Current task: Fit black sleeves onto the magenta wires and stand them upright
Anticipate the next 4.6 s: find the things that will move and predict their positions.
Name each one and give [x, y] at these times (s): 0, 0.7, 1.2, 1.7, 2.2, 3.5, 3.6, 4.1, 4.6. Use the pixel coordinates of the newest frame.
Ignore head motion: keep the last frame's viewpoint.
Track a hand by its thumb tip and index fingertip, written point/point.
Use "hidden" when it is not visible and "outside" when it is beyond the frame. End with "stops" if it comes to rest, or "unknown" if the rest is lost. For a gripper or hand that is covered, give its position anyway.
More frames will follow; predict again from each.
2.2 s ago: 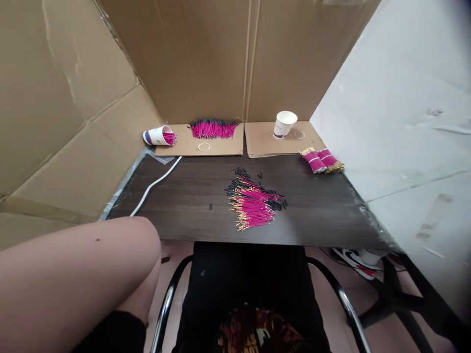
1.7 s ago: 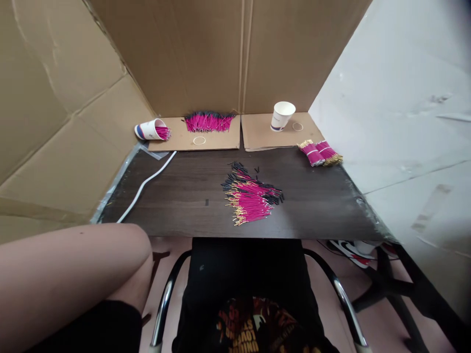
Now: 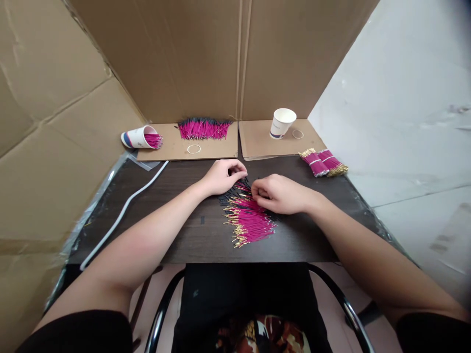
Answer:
left hand: [247, 175]/[246, 176] [242, 168]/[246, 165] [243, 168]/[245, 167] [243, 169]/[245, 167] [244, 170]/[246, 169] [246, 172]/[247, 170] [246, 172]/[247, 170] [245, 170]/[246, 169] [243, 171]/[244, 165]
right hand: [258, 199]/[260, 202] [258, 165]/[257, 167] [257, 164]/[256, 166] [259, 164]/[257, 166] [258, 167]/[255, 167] [256, 169]/[253, 168] [256, 169]/[253, 168] [258, 170]/[258, 173] [262, 165]/[262, 168]

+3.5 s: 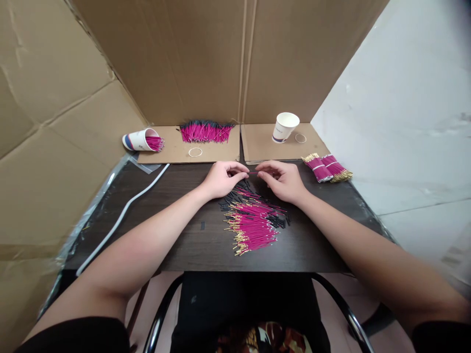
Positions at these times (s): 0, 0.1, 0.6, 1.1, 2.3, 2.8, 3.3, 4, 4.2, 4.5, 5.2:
magenta wire with gold tip: [253, 174] [253, 174] [254, 173] [260, 167] [276, 167] stops
magenta wire with gold tip: hidden hidden hidden hidden hidden hidden hidden [261, 174] [260, 179] [256, 187] [254, 200]
short black sleeve: [248, 174] [248, 174] [248, 173] [250, 164] [273, 156] stops
left hand: [248, 176]/[249, 173] [248, 176]/[249, 174] [247, 174]/[248, 172] [245, 175]/[246, 168] [239, 180]/[233, 182] [235, 185]/[231, 184] [236, 182]/[234, 183] [239, 178]/[239, 179] [241, 177]/[242, 178] [240, 176]/[242, 177] [241, 178]/[246, 178]
right hand: [258, 173]/[256, 172] [258, 173]/[255, 172] [260, 174]/[261, 178] [265, 169]/[265, 172] [258, 195]/[263, 198] [260, 210]/[262, 211] [258, 208]/[260, 211] [263, 179]/[266, 181] [260, 180]/[263, 185] [255, 187]/[260, 191] [248, 201]/[259, 202]

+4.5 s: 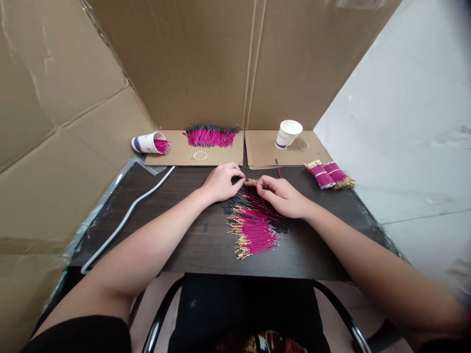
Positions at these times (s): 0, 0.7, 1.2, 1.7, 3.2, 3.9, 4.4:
magenta wire with gold tip: [259, 191] [257, 204] [264, 185] [258, 177] stops
right hand: [258, 191]/[263, 195] [251, 204]/[262, 206] [260, 182]/[265, 185] [262, 177]/[263, 180] stops

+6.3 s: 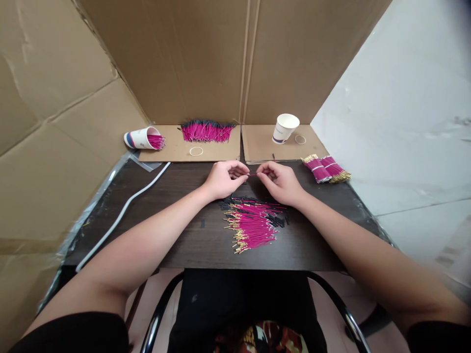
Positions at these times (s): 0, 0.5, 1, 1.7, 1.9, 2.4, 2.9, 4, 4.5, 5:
magenta wire with gold tip: [254, 176] [253, 175] [269, 163] [283, 165] [283, 165] [282, 166] [281, 168] hidden hidden hidden
short black sleeve: [249, 176] [248, 175] [260, 163] [276, 157] stops
left hand: [249, 179]/[249, 174] [249, 178]/[248, 173] [240, 178]/[243, 172] [243, 183]/[244, 179] [243, 184]/[244, 180] [245, 183]/[242, 184] [245, 182]/[242, 183] [245, 170]/[244, 169] [246, 171]/[248, 170] [246, 172]/[248, 171]
right hand: [258, 174]/[258, 176] [258, 176]/[258, 177] [270, 163]/[270, 165] [282, 165]/[284, 169] [280, 164]/[283, 170] [264, 181]/[267, 183] [258, 205]/[261, 209] [258, 180]/[256, 179] [259, 171]/[259, 174] [259, 172]/[259, 174]

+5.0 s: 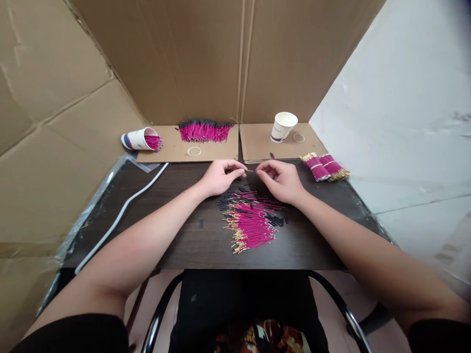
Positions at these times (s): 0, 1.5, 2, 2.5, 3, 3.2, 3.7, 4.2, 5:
left hand: [245, 171]/[247, 171] [247, 175]/[249, 173] [248, 174]/[247, 172] [246, 168]/[244, 178] [242, 180]/[242, 178] [235, 183]/[240, 182] [235, 182]/[234, 180] [236, 181]/[235, 182] [239, 171]/[238, 172]

